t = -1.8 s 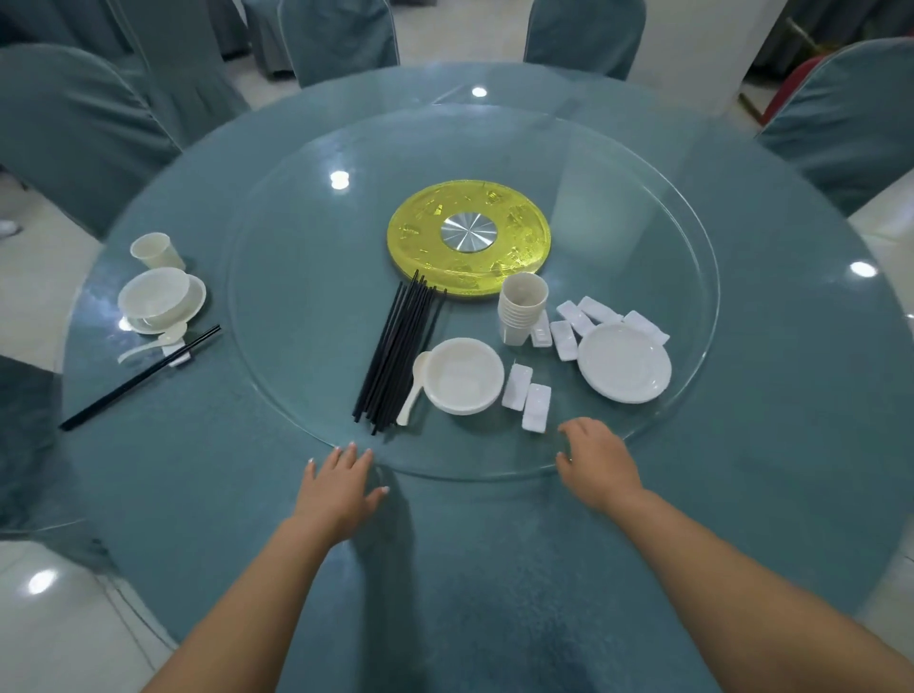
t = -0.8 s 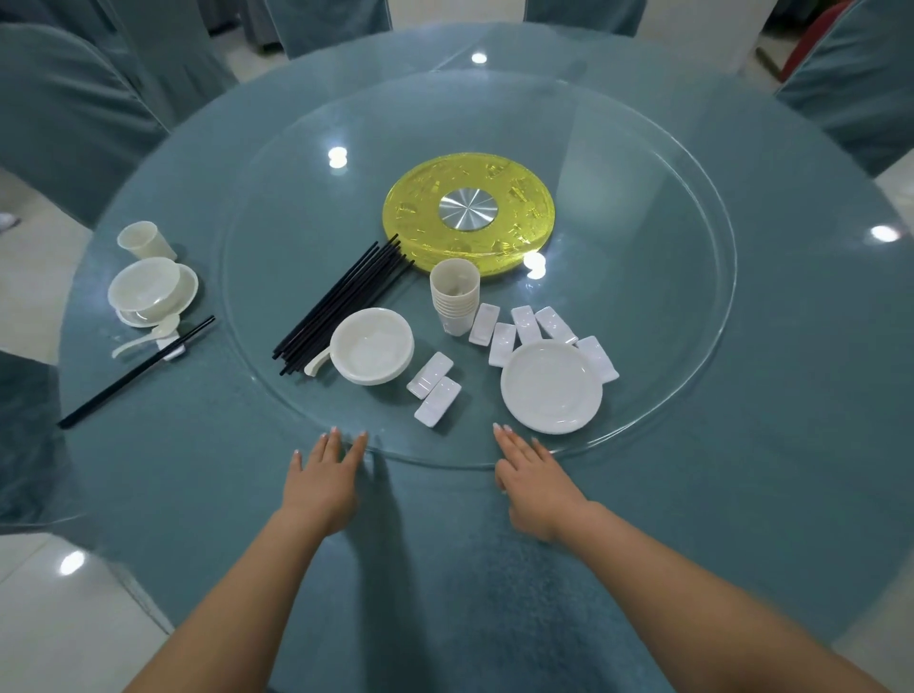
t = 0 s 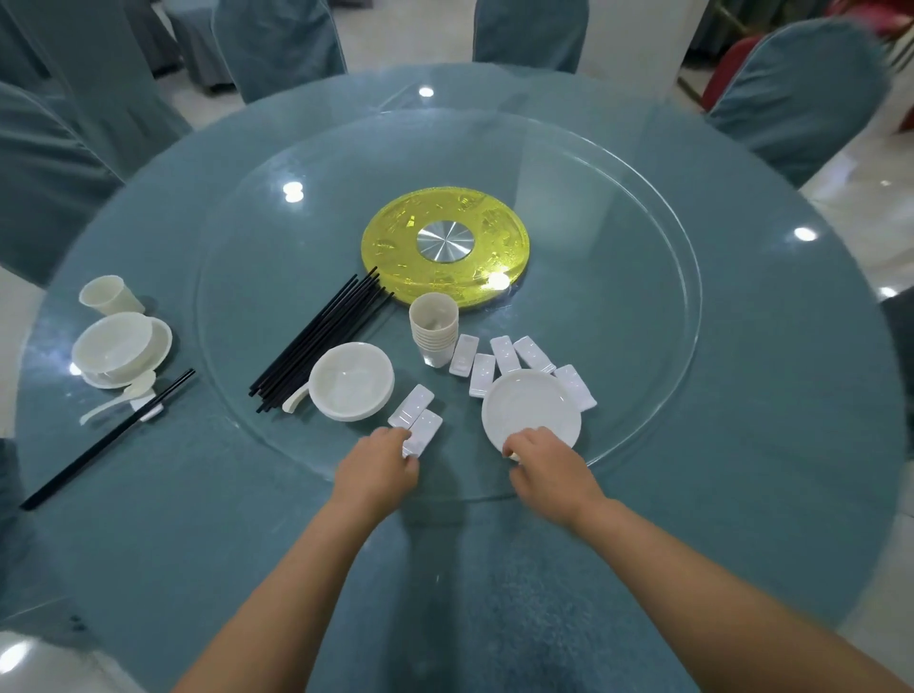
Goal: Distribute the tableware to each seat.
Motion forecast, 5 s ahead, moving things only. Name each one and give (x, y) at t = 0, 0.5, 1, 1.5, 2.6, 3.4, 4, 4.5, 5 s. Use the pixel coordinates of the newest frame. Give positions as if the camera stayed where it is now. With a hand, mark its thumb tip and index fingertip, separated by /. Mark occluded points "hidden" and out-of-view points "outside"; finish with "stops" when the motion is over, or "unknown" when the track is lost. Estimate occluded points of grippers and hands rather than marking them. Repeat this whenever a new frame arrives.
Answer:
small white plate: (531, 410) (527, 419) (524, 426) (515, 418) (323, 542) (320, 538) (320, 548) (319, 555) (330, 579)
left hand: (411, 447)/(407, 431) (484, 422)/(475, 416) (482, 431)/(478, 426) (471, 420)/(464, 428) (265, 583)/(271, 564) (259, 577)/(264, 563) (303, 598)/(262, 578) (306, 583)/(265, 569) (330, 447)/(303, 426)
right hand: (519, 461)/(508, 450) (571, 424)/(586, 435) (577, 429)/(585, 446) (563, 418)/(567, 439) (364, 537)/(372, 549) (390, 531)/(377, 474) (414, 531)/(395, 474) (421, 513)/(408, 473) (432, 429)/(424, 406)

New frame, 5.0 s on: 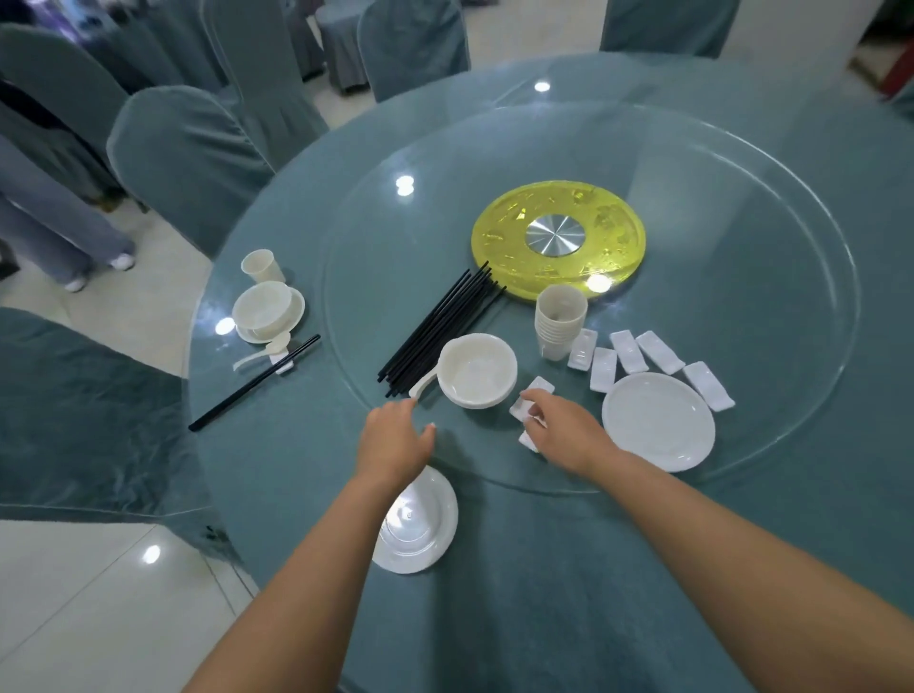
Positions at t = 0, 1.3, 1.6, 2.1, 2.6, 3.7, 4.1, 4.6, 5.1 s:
white bowl: (477, 369) (478, 366) (452, 377) (399, 487) (407, 515) (405, 521) stops
left hand: (430, 419)/(408, 396) (445, 377)/(447, 373) (417, 387)/(417, 376) (366, 497)/(366, 484) (367, 534)/(366, 501) (421, 474)/(407, 458) (444, 464)/(427, 442) (475, 488)/(452, 435) (473, 485)/(452, 431)
right hand: (529, 416)/(522, 394) (517, 373)/(516, 358) (493, 377)/(482, 354) (442, 477)/(423, 466) (444, 508)/(440, 488) (482, 504)/(496, 451) (542, 460)/(551, 420) (570, 497)/(564, 461) (561, 458)/(554, 446)

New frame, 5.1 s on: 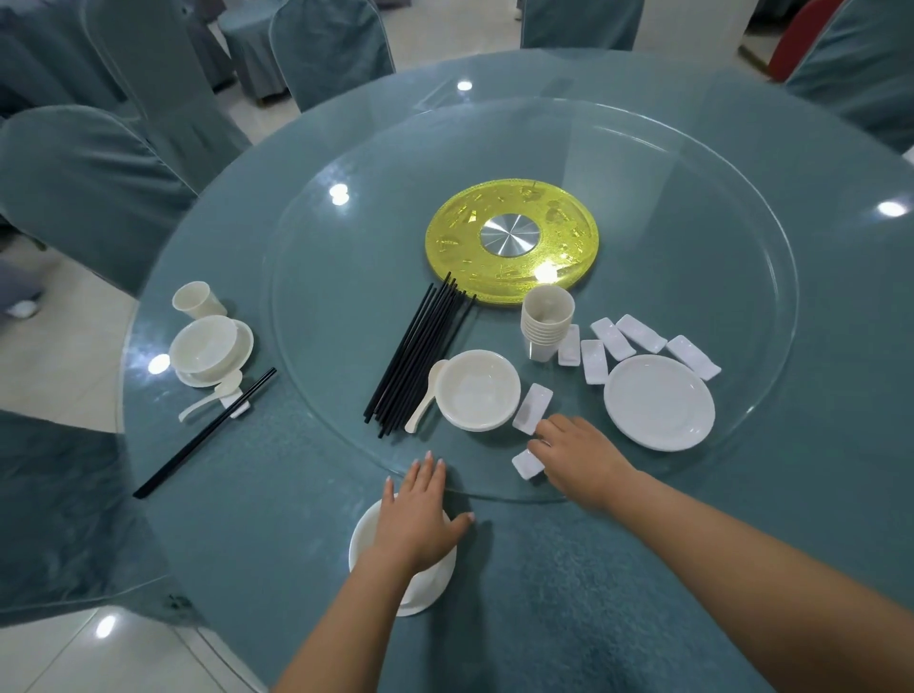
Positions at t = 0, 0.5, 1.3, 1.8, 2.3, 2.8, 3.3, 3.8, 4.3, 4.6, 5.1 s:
white bowl: (403, 556) (403, 556) (403, 556) (403, 556) (401, 555) (401, 547) (393, 540) (392, 539) (403, 536) stops
white chopstick rest: (530, 463) (518, 501) (476, 482) (467, 530) (495, 570) (480, 564) (459, 554) (460, 554) (466, 556) (473, 552) (473, 552)
left hand: (470, 505)/(439, 450) (451, 498)/(434, 464) (469, 501)/(488, 480) (451, 529)/(475, 521) (376, 552)/(365, 516) (363, 574)/(346, 553) (352, 564)/(334, 543) (350, 564)/(333, 541) (345, 545)/(321, 510) (387, 472)/(367, 436) (488, 349)/(477, 320)
right hand: (555, 461)/(545, 450) (519, 507)/(527, 481) (468, 454)/(480, 444) (480, 538)/(478, 511) (501, 579)/(511, 548) (472, 570)/(475, 540) (448, 560)/(449, 529) (449, 563)/(450, 533) (454, 541)/(459, 506) (486, 467)/(489, 443) (566, 351)/(571, 331)

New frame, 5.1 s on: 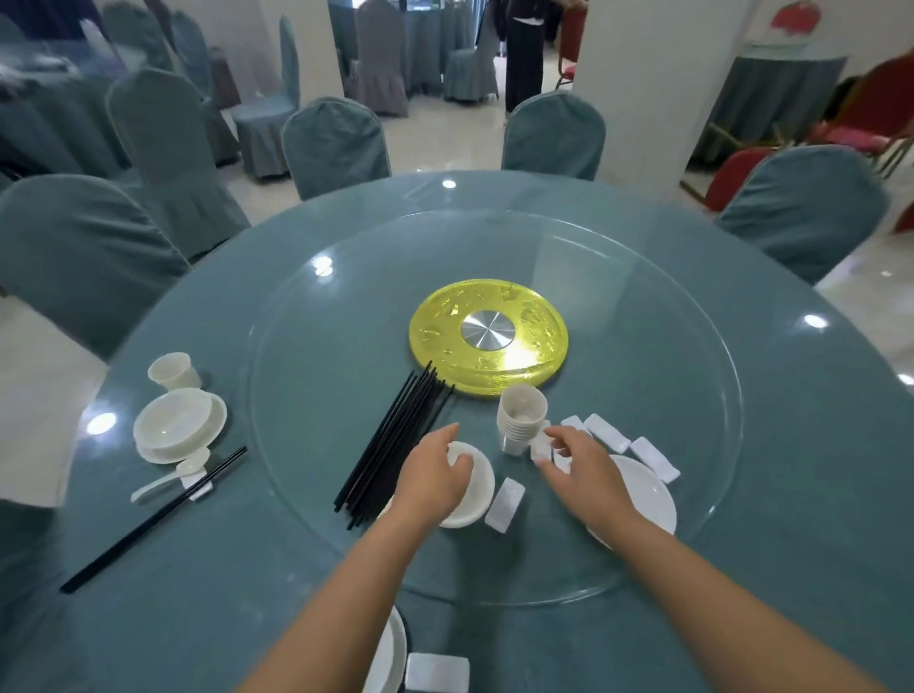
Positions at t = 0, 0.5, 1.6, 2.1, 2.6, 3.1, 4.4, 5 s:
white cup: (523, 406) (523, 407) (524, 394) (523, 399) (526, 387) (524, 390) (333, 500) (274, 584)
left hand: (464, 450)/(455, 419) (519, 425)/(515, 394) (528, 428)/(521, 377) (524, 454)/(526, 388) (534, 434)/(536, 378) (541, 421)/(525, 376) (329, 542)/(319, 484) (268, 628)/(255, 578)
right hand: (538, 455)/(542, 435) (524, 426)/(536, 396) (542, 431)/(535, 380) (545, 438)/(537, 381) (543, 427)/(539, 370) (536, 427)/(530, 375) (383, 549)/(362, 483) (316, 619)/(287, 570)

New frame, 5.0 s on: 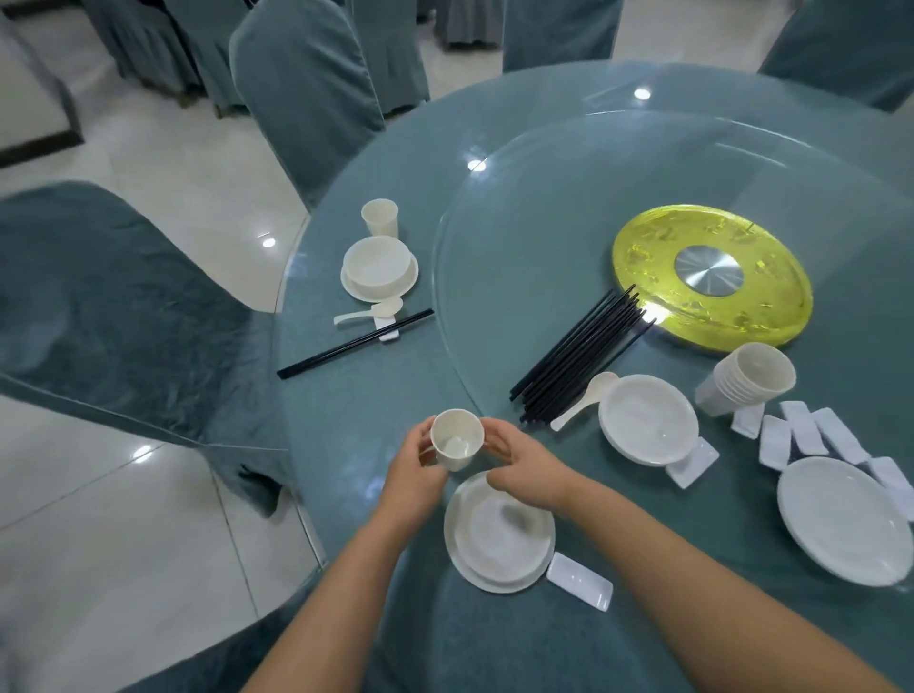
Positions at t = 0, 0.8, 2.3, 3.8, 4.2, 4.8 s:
white cup: (457, 437) (457, 456) (464, 460) stops
white soup spoon: (586, 400) (586, 400) (590, 394) (611, 513) (578, 573) (560, 582)
left hand: (452, 472)/(444, 426) (442, 492)/(429, 437) (581, 408)/(565, 417) (617, 564)/(619, 578) (577, 623)/(590, 632) (556, 623)/(565, 633)
right hand: (495, 483)/(472, 430) (501, 497)/(485, 443) (716, 458)/(698, 419) (614, 538)/(617, 556) (590, 590)/(587, 603) (596, 600)/(600, 573)

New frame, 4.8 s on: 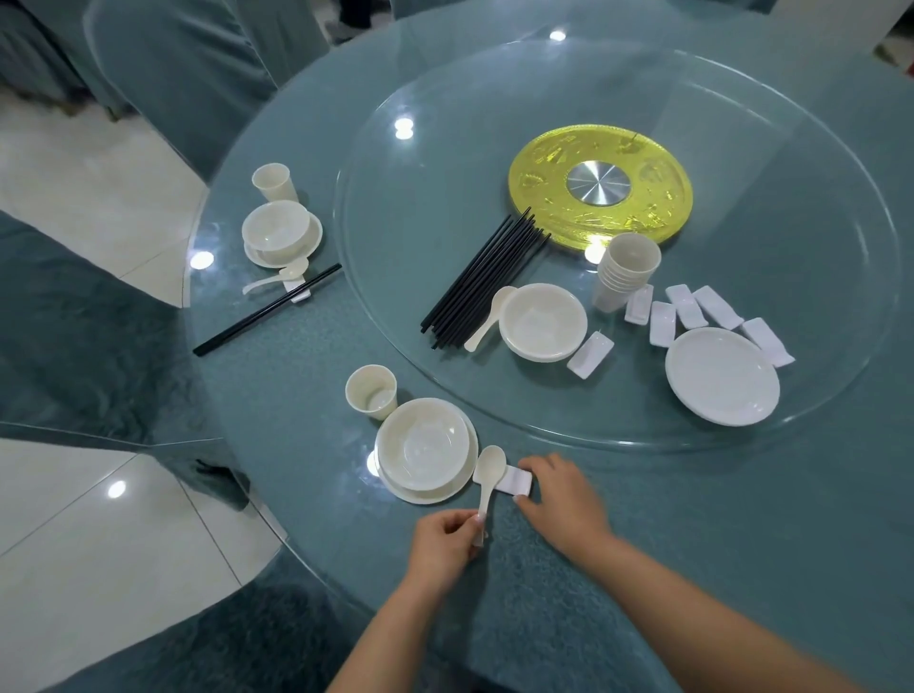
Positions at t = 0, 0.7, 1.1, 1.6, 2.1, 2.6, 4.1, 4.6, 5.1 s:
pair of black chopsticks: hidden hidden hidden hidden (475, 262) (470, 254) (602, 267) (591, 316) (543, 402)
left hand: (482, 515)/(491, 521) (479, 514)/(488, 517) (469, 505)/(469, 504) (468, 343)/(465, 338) (447, 299)/(425, 297) (431, 301)/(425, 312) (561, 378)/(564, 381) (563, 410)/(571, 403) (537, 493)/(540, 497)
right hand: (516, 489)/(519, 467) (516, 486)/(519, 467) (521, 446)/(526, 428) (531, 351)/(530, 334) (547, 316)/(542, 302) (540, 317)/(535, 304) (599, 259)/(591, 271) (587, 313)/(577, 317) (537, 399)/(534, 407)

